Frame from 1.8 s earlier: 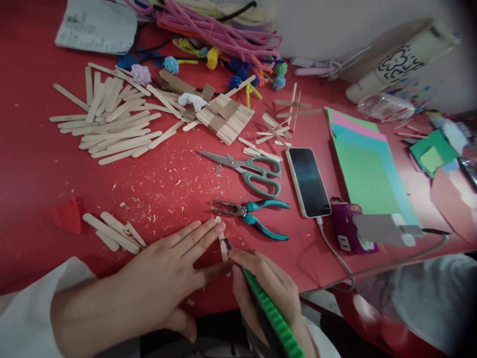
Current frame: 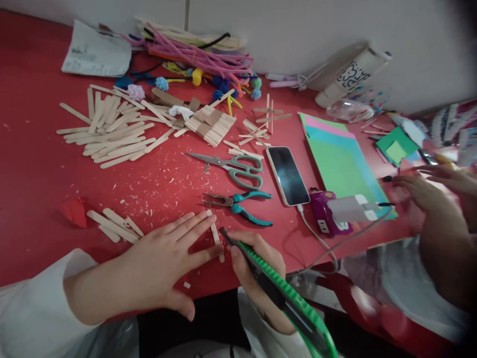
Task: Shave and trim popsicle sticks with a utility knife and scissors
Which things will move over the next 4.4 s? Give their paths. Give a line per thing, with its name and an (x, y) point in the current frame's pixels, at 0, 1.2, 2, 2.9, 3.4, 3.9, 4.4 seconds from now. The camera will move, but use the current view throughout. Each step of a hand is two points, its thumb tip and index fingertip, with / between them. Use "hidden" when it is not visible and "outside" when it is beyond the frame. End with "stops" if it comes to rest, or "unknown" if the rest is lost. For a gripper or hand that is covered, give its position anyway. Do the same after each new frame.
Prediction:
green utility knife: (280, 293) (279, 291) (274, 294) (263, 271) (247, 271) (279, 259) (280, 293)
right hand: (234, 245)/(228, 240) (249, 261)/(239, 256) (230, 248)/(224, 242) (233, 243)/(225, 239) (225, 247)/(213, 241) (227, 235)/(220, 237) (234, 245)/(226, 244)

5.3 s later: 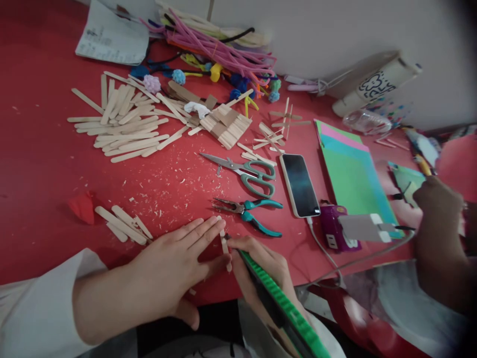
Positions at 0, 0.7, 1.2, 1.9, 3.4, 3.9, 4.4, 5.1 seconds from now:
green utility knife: (274, 301) (288, 311) (284, 305) (283, 301) (275, 293) (296, 315) (290, 307) (278, 290)
right hand: (236, 250)/(226, 251) (241, 256)/(233, 256) (240, 256)/(231, 253) (236, 251)/(226, 251) (235, 248)/(226, 246) (246, 258)/(242, 250) (242, 256)/(236, 250) (243, 257)/(236, 249)

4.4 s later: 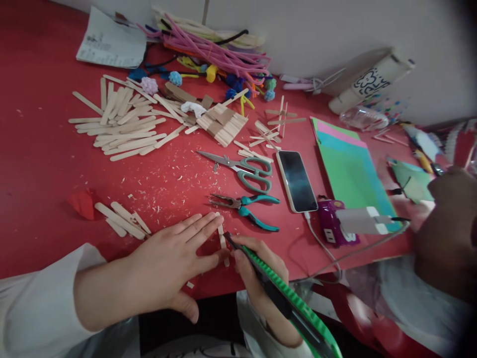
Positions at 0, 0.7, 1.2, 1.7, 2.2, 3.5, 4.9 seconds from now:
green utility knife: (285, 296) (273, 280) (271, 278) (280, 275) (282, 300) (284, 287) (291, 293)
right hand: (239, 250)/(232, 243) (240, 250)/(232, 243) (241, 252)/(233, 245) (233, 240)/(226, 238) (242, 255)/(234, 250) (236, 242)/(227, 242) (237, 244)/(228, 243)

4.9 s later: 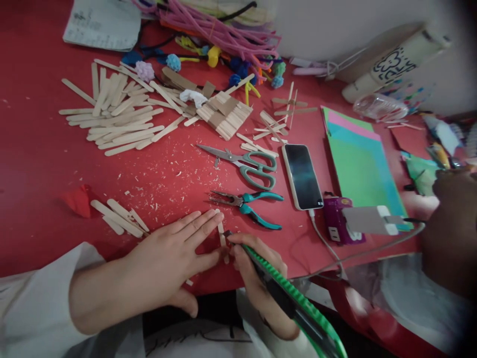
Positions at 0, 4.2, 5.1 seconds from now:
green utility knife: (291, 296) (319, 317) (320, 298)
wooden popsicle stick: (222, 237) (244, 238) (225, 213)
left hand: (194, 316)/(220, 249) (194, 277)/(185, 233) (235, 218)/(228, 215)
right hand: (236, 243)/(226, 242) (264, 257)/(259, 246) (253, 234)/(248, 225)

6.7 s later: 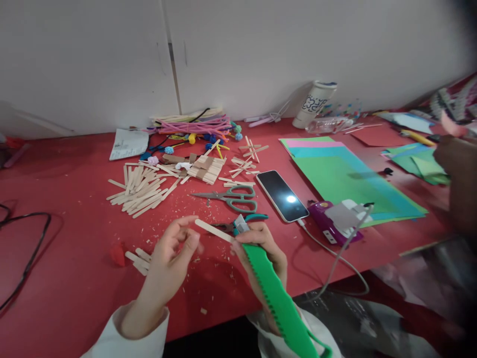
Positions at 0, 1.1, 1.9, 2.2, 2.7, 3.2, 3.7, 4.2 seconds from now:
green utility knife: (276, 293) (311, 306) (293, 291) (292, 299) (297, 293) (292, 293) (278, 308) (294, 300)
wooden popsicle stick: (216, 232) (218, 271) (222, 264) (224, 260) (228, 267) stops
left hand: (201, 232)/(198, 224) (204, 292)/(211, 276) (235, 314)/(218, 270) (240, 329)/(224, 269) (227, 342)/(236, 275) (223, 342)/(241, 275) (214, 316)/(237, 275) (209, 319)/(238, 278)
right hand: (235, 241)/(236, 243) (250, 270)/(245, 264) (246, 263)/(237, 253) (250, 263)/(241, 251) (247, 268)/(239, 268) (243, 265)/(235, 268) (236, 269)/(227, 273) (246, 264)/(239, 266)

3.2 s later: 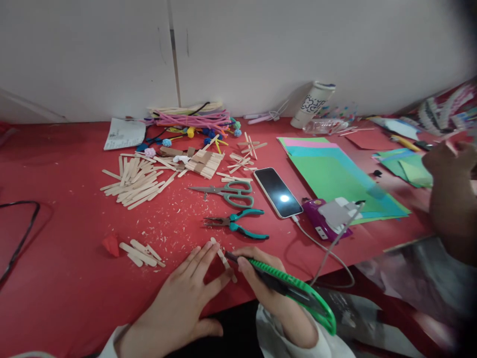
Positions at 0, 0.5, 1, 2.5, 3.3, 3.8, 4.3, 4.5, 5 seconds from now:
green utility knife: (285, 284) (271, 298) (287, 291) (299, 304) (284, 295) (272, 295) (301, 305) (303, 307) (300, 309)
left hand: (216, 332)/(236, 267) (207, 307)/(232, 268) (203, 310)/(233, 271) (201, 311)/(233, 273) (207, 309)/(233, 272) (207, 310)/(233, 269) (215, 314)/(235, 264) (212, 313)/(223, 259) (213, 301)/(214, 260)
right hand: (239, 258)/(230, 261) (232, 261)/(223, 265) (242, 257)/(234, 258) (245, 263)/(236, 266) (238, 263)/(228, 268) (229, 259)/(220, 266) (254, 263)/(244, 264) (255, 263)/(245, 263) (250, 267)/(241, 267)

